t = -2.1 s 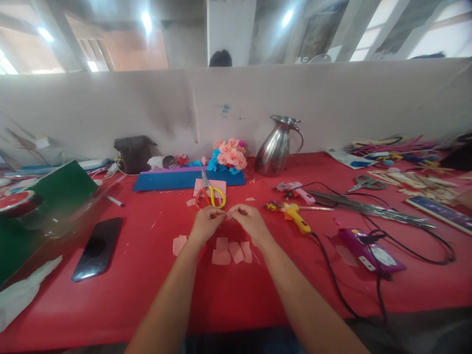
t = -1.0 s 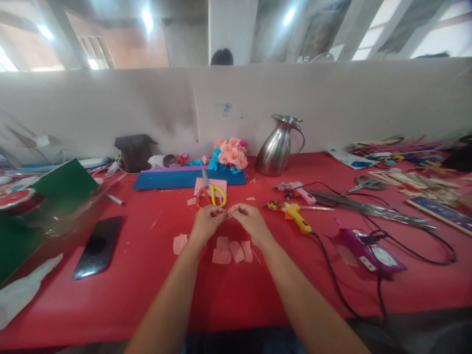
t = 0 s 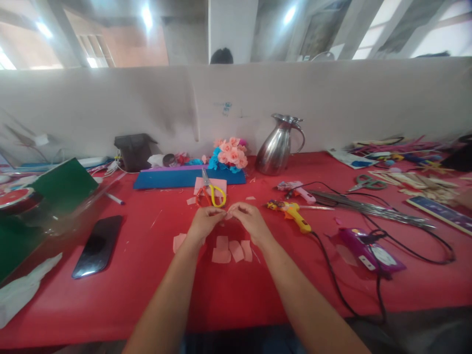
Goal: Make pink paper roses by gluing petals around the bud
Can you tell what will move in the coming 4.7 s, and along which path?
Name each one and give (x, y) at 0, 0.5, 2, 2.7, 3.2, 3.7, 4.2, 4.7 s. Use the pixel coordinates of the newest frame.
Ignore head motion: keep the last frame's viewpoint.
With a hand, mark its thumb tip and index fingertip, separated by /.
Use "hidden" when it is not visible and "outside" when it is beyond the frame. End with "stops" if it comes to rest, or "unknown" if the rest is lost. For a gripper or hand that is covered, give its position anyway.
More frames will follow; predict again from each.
left hand: (228, 213)/(228, 215) (228, 217)/(229, 220) (228, 220)/(225, 220) stops

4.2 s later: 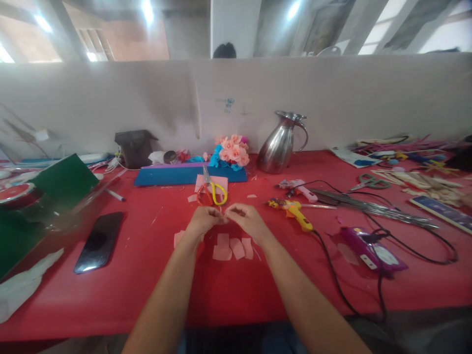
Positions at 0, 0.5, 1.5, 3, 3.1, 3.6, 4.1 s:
thin stick with pink paper bud: (223, 216) (223, 217) (217, 207) stops
left hand: (231, 220)/(223, 220) (231, 220)/(224, 218) (221, 203)/(217, 204) stops

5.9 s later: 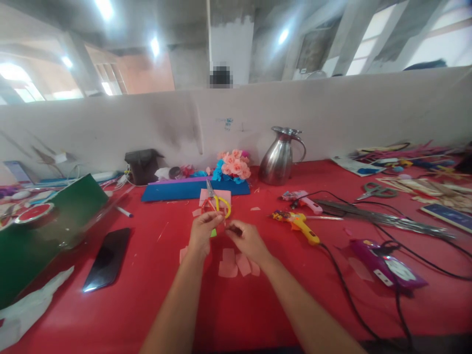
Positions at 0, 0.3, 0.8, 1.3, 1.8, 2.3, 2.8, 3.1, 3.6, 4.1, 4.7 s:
thin stick with pink paper bud: (223, 220) (222, 219) (212, 211) (220, 219) (223, 218) (225, 216) (226, 215) (233, 223) (232, 220) (233, 224) (237, 226)
pink paper petal: (254, 267) (254, 267) (254, 267) (254, 267) (252, 263) (252, 247) (244, 236) stops
left hand: (224, 216)/(221, 213) (220, 214)/(219, 211) (214, 210)/(215, 211) (226, 219)/(225, 224) (229, 221)/(226, 226) (230, 221)/(227, 226) (231, 222)/(229, 225) (238, 226)/(238, 225) (237, 227)/(237, 226) (236, 231)/(237, 230) (239, 234)/(239, 237)
right hand: (227, 231)/(224, 231) (228, 232)/(225, 233) (235, 240)/(234, 240) (254, 259)/(250, 255) (255, 257)/(249, 256) (255, 245)/(252, 243) (248, 237)/(245, 237) (253, 239)/(249, 242) (256, 237)/(251, 241) (255, 238)/(252, 242) (251, 235)/(251, 241)

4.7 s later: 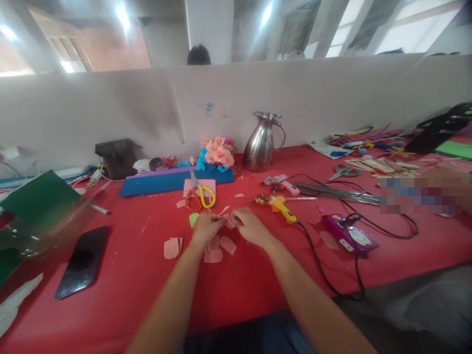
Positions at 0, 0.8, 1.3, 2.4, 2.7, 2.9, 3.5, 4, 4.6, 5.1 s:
thin stick with pink paper bud: (222, 212) (222, 212) (217, 209) (215, 213) (214, 211) stops
left hand: (224, 221)/(224, 223) (222, 221)/(222, 226) (219, 217)/(215, 221) (220, 219)/(220, 220) (226, 215)/(224, 214) (226, 216)/(223, 216) stops
right hand: (235, 220)/(235, 225) (239, 218)/(238, 220) (234, 224)/(230, 226) (228, 216)/(222, 216) (226, 216)/(229, 223) (224, 217)/(229, 222) (226, 216)/(227, 218) stops

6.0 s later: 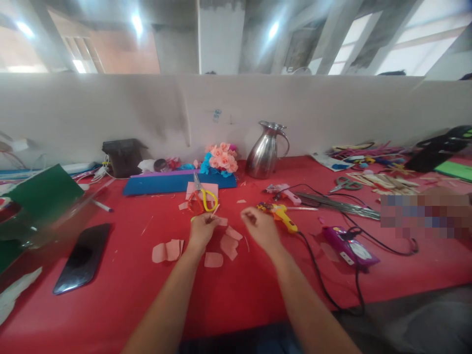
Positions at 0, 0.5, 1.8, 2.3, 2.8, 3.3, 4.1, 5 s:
yellow hot glue gun: (280, 213) (279, 212) (242, 220) (242, 221) (241, 219) (240, 217) (241, 220) (264, 214)
right hand: (244, 215)/(241, 216) (281, 221)/(281, 216) (239, 227)/(234, 225) (238, 228)/(234, 227) (237, 225)/(234, 222) (236, 222)/(233, 220) (237, 228)/(235, 227) (247, 211)/(247, 209)

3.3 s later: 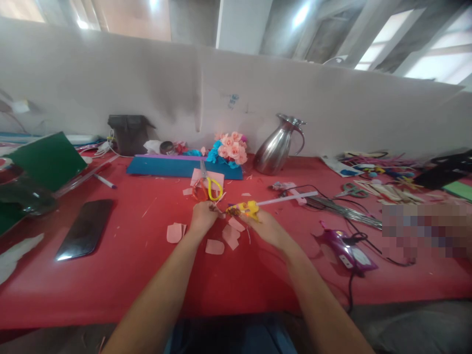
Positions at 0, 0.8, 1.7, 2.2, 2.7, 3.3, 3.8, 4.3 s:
thin stick with pink paper bud: (219, 209) (218, 210) (223, 199) (228, 205) (221, 196) (228, 199) stops
pink paper petal: (222, 215) (222, 216) (226, 212) (230, 211) (237, 194) stops
yellow hot glue gun: (249, 209) (249, 213) (271, 210) (282, 208) stops
left hand: (223, 215)/(218, 215) (217, 213)/(219, 213) (221, 209)/(222, 205) (223, 213)/(226, 206) (225, 196)/(223, 203) (231, 202)/(225, 207) stops
right hand: (242, 214)/(239, 211) (243, 220)/(240, 219) (254, 205)/(253, 203) (231, 215)/(229, 219) (238, 192)/(235, 199) stops

